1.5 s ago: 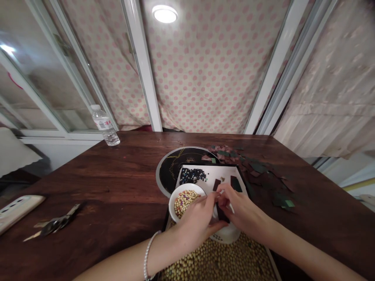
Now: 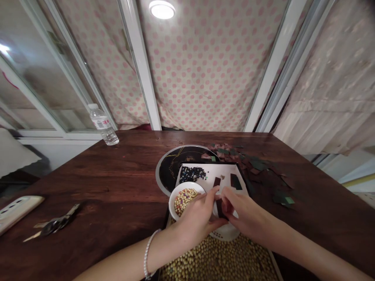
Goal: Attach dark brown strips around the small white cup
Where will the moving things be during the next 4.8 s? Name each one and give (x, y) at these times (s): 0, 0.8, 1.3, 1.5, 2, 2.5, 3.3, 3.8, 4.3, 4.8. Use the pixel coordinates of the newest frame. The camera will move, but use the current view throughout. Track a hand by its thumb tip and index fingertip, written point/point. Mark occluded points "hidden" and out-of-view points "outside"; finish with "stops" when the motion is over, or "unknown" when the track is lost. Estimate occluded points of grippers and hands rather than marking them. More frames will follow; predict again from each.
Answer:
left hand: (225, 224)/(220, 189) (225, 222)/(222, 188) (224, 221)/(222, 190) (224, 221)/(222, 190) (225, 223)/(223, 190) (224, 221)/(222, 189) (225, 222)/(222, 190) (224, 221)/(224, 203) (225, 223)/(222, 198) (225, 222)/(222, 197)
right hand: (230, 212)/(227, 211) (228, 201)/(226, 204) (231, 218)/(226, 214) (229, 211)/(226, 209) (230, 204)/(227, 205) (229, 208)/(226, 207) (230, 210)/(228, 208) (206, 185)/(199, 185) unknown

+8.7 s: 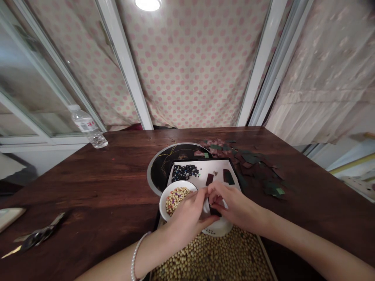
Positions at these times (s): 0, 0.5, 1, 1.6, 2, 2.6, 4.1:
right hand: (217, 206)/(209, 200) (218, 206)/(210, 200) (217, 206)/(213, 203) (217, 205)/(211, 202) (219, 205)/(212, 202) (217, 206)/(213, 204) (217, 201)/(217, 207)

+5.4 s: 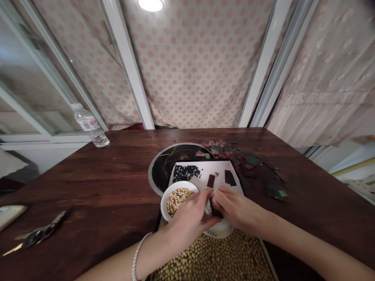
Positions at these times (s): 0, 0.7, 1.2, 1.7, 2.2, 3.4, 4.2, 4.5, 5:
right hand: (220, 206)/(218, 214) (219, 204)/(221, 212) (221, 201)/(219, 202) (220, 208)/(216, 205) (222, 202)/(218, 204) (224, 208)/(221, 207) (226, 212)/(222, 213) (224, 209)/(220, 209) (224, 209)/(220, 209)

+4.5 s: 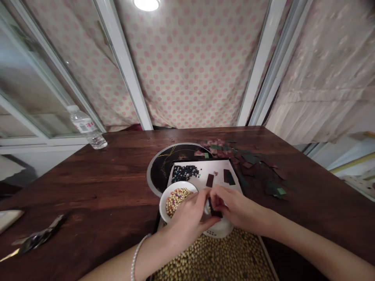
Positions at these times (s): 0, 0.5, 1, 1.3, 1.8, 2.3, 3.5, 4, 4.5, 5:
right hand: (223, 208)/(219, 209) (223, 209)/(219, 209) (227, 208)/(220, 209) (226, 206)/(221, 208) (221, 200)/(218, 205) (220, 203)/(219, 204) (221, 209)/(223, 206) (218, 195)/(229, 185) (211, 187)/(224, 180) (217, 190)/(215, 181)

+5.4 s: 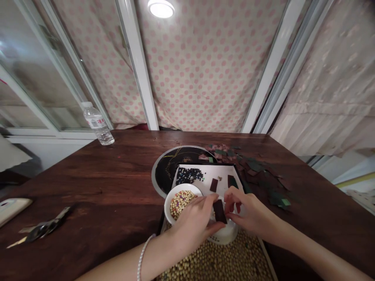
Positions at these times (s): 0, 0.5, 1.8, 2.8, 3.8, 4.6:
right hand: (231, 215)/(225, 206) (225, 210)/(224, 208) (227, 208)/(226, 212) (229, 212)/(227, 219) (230, 211)/(227, 216) (205, 183)/(201, 183)

